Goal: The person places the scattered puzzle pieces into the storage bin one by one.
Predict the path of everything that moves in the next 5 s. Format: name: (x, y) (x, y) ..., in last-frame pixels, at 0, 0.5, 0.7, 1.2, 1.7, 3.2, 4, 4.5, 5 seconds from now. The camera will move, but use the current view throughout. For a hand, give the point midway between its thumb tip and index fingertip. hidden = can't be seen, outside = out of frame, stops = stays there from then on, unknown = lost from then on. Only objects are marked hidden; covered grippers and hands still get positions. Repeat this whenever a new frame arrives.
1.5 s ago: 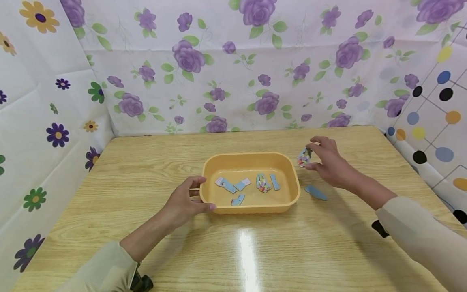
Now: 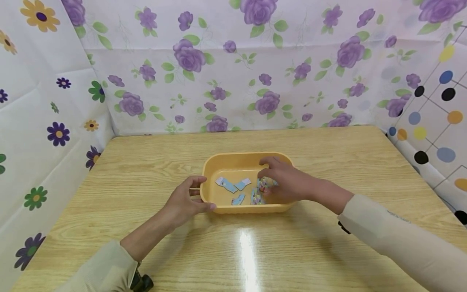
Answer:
plain blue puzzle piece: (317, 193) (317, 193) (317, 193) (317, 193) (317, 193) (320, 192) (325, 191) (326, 176) (299, 170)
right hand: (259, 184) (277, 178) (287, 173) (308, 174) (312, 191) (312, 193) (318, 192) (319, 177) (294, 173)

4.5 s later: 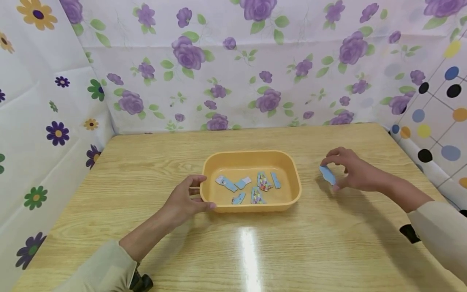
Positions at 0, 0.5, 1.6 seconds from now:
plain blue puzzle piece: (328, 175) (300, 169) hidden
right hand: (321, 176) (295, 172) unknown

